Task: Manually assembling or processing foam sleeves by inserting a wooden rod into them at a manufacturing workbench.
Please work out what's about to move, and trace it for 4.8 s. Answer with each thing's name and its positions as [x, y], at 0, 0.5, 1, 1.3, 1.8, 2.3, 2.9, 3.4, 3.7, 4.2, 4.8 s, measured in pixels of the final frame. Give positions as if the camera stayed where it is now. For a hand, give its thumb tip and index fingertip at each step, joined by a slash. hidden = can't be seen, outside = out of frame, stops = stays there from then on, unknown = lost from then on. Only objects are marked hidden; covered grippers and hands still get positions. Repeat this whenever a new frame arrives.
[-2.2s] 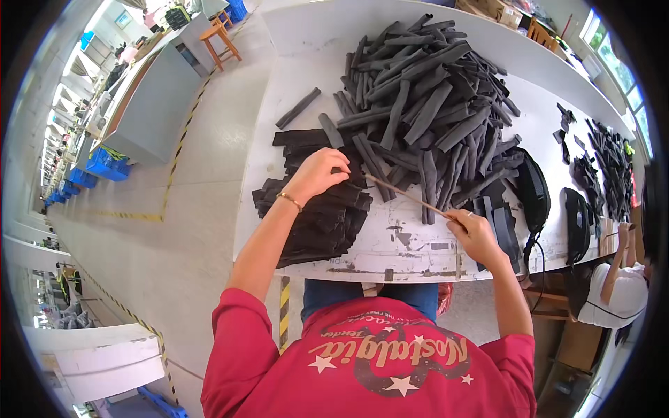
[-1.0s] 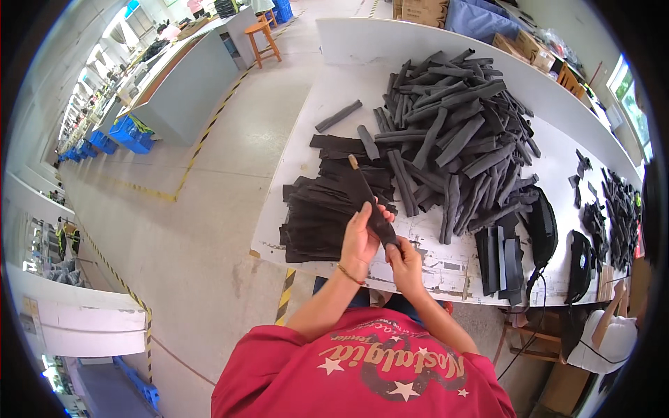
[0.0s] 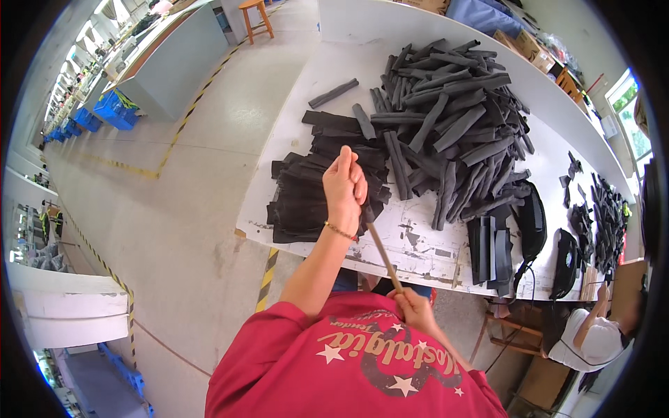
wooden rod: [380, 249] [381, 242] [428, 181] [440, 139] [490, 115] [435, 145] [430, 143] [479, 82] [439, 167] [408, 210] [365, 195]
dark gray fabric sleeve: [361, 201] [358, 185] [401, 184] [420, 189] [450, 189] [414, 220] [399, 215] [469, 135] hidden hidden hidden
dark gray fabric sleeve: hidden hidden hidden hidden hidden hidden hidden hidden [345, 186] [349, 176] [366, 195]
left hand: [344, 149]/[357, 161] [357, 160]/[365, 173] [360, 160]/[369, 166] [388, 181]/[389, 179] [398, 266]/[395, 281] [387, 166]/[394, 170] [388, 178]/[397, 184] [368, 168]/[370, 165] [365, 186]/[369, 183] [369, 175]/[370, 172] [363, 182]/[373, 186]
right hand: [397, 295]/[391, 295] [401, 286]/[395, 295] [409, 232]/[416, 225] [417, 197]/[419, 203] [464, 159]/[461, 169] [426, 202]/[421, 203] [413, 196]/[413, 198] [488, 115]/[479, 114] [462, 207]/[456, 207] [437, 238]/[433, 240] [386, 237]/[384, 224]

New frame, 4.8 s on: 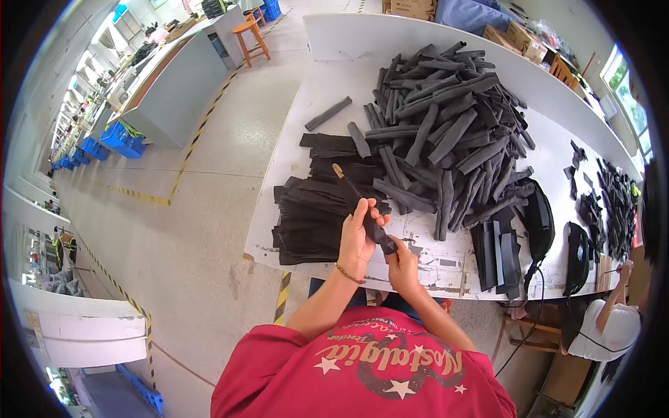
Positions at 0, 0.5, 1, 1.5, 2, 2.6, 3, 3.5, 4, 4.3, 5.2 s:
wooden rod: [366, 211] [383, 260] [393, 250] [383, 290] [444, 169] [522, 123] [409, 143] [519, 61] [417, 189] [424, 206] [383, 189]
dark gray fabric sleeve: [366, 212] [368, 234] [380, 222] [337, 231] [389, 209] [431, 180] [390, 222] [455, 98] [451, 87] hidden hidden
dark gray fabric sleeve: hidden hidden hidden hidden hidden hidden hidden hidden [340, 202] [346, 203] [380, 187]
left hand: [361, 200]/[372, 203] [361, 194]/[368, 202] [351, 204]/[378, 202] [291, 180]/[305, 190] [341, 181]/[352, 195] [420, 274]/[414, 291] [390, 183]/[396, 184] [416, 266]/[418, 269] [360, 193]/[357, 189] [365, 196]/[365, 191] [401, 214]/[400, 198]
right hand: [389, 251]/[387, 238] [398, 296]/[395, 298] [403, 277]/[398, 284] [412, 322]/[409, 324] [399, 217]/[401, 216] [476, 150]/[467, 154] [409, 209]/[412, 219] [494, 103]/[483, 113] [443, 226]/[441, 224] [450, 244]/[447, 240] [407, 232]/[401, 229]

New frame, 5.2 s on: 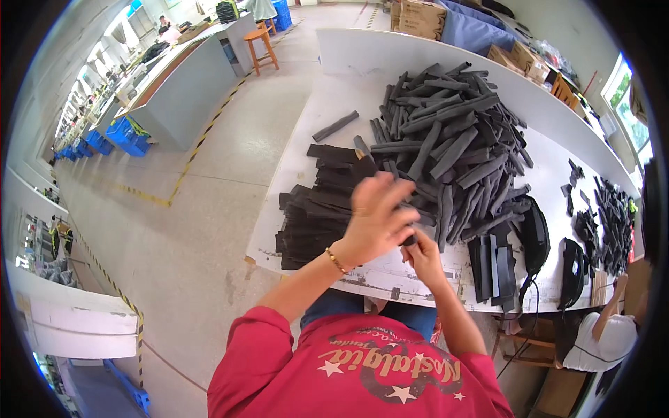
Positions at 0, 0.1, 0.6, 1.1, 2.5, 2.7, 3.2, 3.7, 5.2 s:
wooden rod: [387, 201] [366, 224] [369, 253] [372, 255] [440, 145] [512, 128] [402, 135] [396, 159] [414, 230]
dark gray fabric sleeve: [385, 199] [362, 220] [355, 228] [360, 224] [412, 233] [441, 220] [394, 230] [388, 233] hidden
left hand: [404, 224]/[404, 209] [356, 194]/[352, 180] [350, 199]/[359, 206] [357, 186]/[366, 197] [416, 228]/[416, 240] [423, 259]/[426, 274] [399, 201]/[402, 200] [383, 200]/[391, 216] [393, 208]/[394, 207]
right hand: [408, 243]/[402, 240] [390, 255]/[383, 252] [379, 289]/[377, 293] [379, 293]/[378, 303] [431, 207]/[432, 206] [471, 174]/[463, 174] [412, 201]/[411, 208] [402, 211]/[403, 217] [438, 251]/[437, 241]

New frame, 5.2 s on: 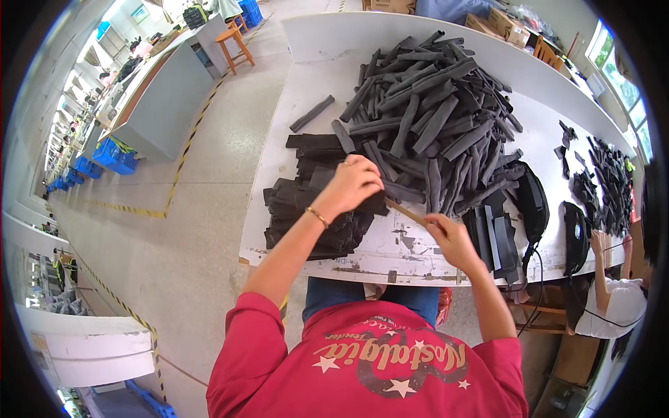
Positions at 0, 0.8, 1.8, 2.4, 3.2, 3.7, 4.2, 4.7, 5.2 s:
wooden rod: [403, 210] [367, 207] [371, 241] [389, 229] [388, 156] [485, 106] [417, 131] [494, 46] [455, 158]
dark gray fabric sleeve: [350, 193] [366, 207] [358, 213] [343, 192] [404, 219] [427, 196] [396, 215] [433, 88] [442, 82]
left hand: [378, 189]/[379, 188] [350, 188]/[360, 189] [348, 181]/[357, 188] [310, 166]/[325, 172] [413, 223]/[416, 221] [404, 277]/[401, 290] [394, 192]/[397, 191] [383, 209]/[383, 223] [396, 241]/[397, 239]
right hand: [430, 228]/[429, 218] [382, 248]/[380, 243] [384, 276]/[386, 277] [410, 275]/[416, 268] [412, 202]/[415, 205] [459, 150]/[449, 162] [415, 184]/[413, 190] [469, 84]/[466, 88] [474, 203]/[468, 202]

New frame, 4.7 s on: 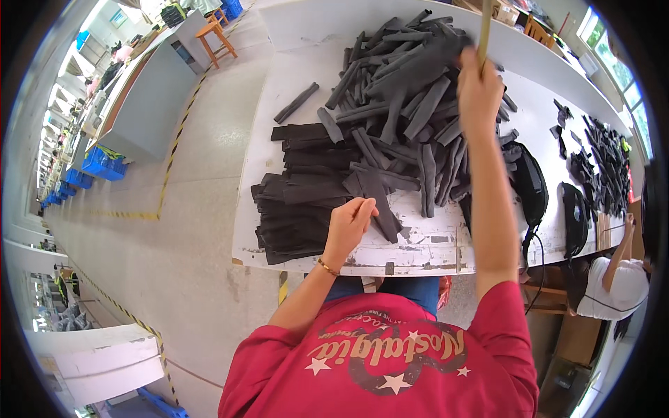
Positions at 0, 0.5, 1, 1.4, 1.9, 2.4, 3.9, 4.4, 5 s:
wooden rod: [486, 23] [447, 142] [449, 140] [311, 168] [270, 181] [256, 212] [370, 192] [365, 190] [378, 243]
dark gray fabric sleeve: [379, 206] [378, 201] [281, 184] [167, 286] [179, 264] [193, 283] [367, 196] [359, 193] [350, 196]
left hand: [374, 201]/[375, 215] [390, 230]/[391, 229] [298, 157]/[289, 150] [161, 271]/[158, 266] [168, 264]/[166, 255] [185, 278]/[184, 276] [399, 224]/[400, 219] [351, 178]/[362, 175] [305, 140]/[323, 140]
right hand: [459, 64]/[457, 68] [469, 189]/[463, 187] [478, 199]/[470, 192] [375, 211]/[368, 201] [339, 216]/[334, 204] [320, 255]/[317, 241] [418, 227]/[409, 216] [384, 240]/[382, 235] [398, 285]/[395, 289]

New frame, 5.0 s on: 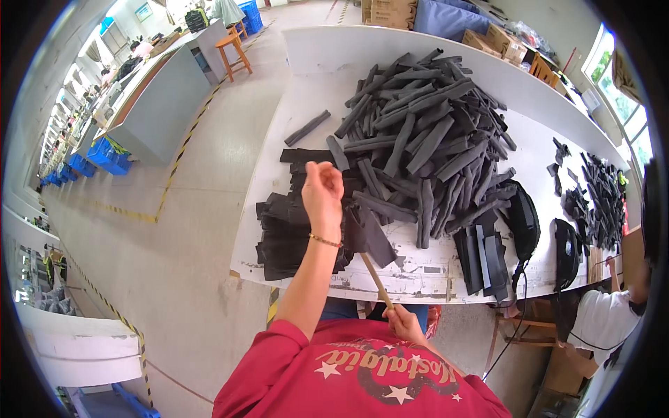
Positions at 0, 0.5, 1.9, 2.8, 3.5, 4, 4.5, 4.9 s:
wooden rod: [372, 272] [373, 272] [470, 125] [474, 71] [423, 209] [433, 261] [402, 244] [376, 231]
dark gray fabric sleeve: [351, 225] [353, 223] [431, 223] [437, 110] [427, 113] hidden hidden hidden
dark gray fabric sleeve: [374, 236] [374, 236] [374, 236] [374, 236] [373, 241] [382, 230] [402, 242] [378, 240]
left hand: [315, 167]/[332, 170] [346, 185]/[354, 195] [384, 231]/[392, 235] [342, 200]/[341, 196] [384, 247]/[384, 246] [387, 225]/[389, 224] [414, 251]/[420, 245] [376, 220]/[383, 220]
right hand: [389, 313]/[385, 317] [392, 318]/[387, 325] [455, 190]/[446, 193] [453, 104]/[453, 109] [443, 252]/[440, 251] [467, 291]/[465, 288] [427, 272]/[426, 259] [398, 277]/[398, 268]

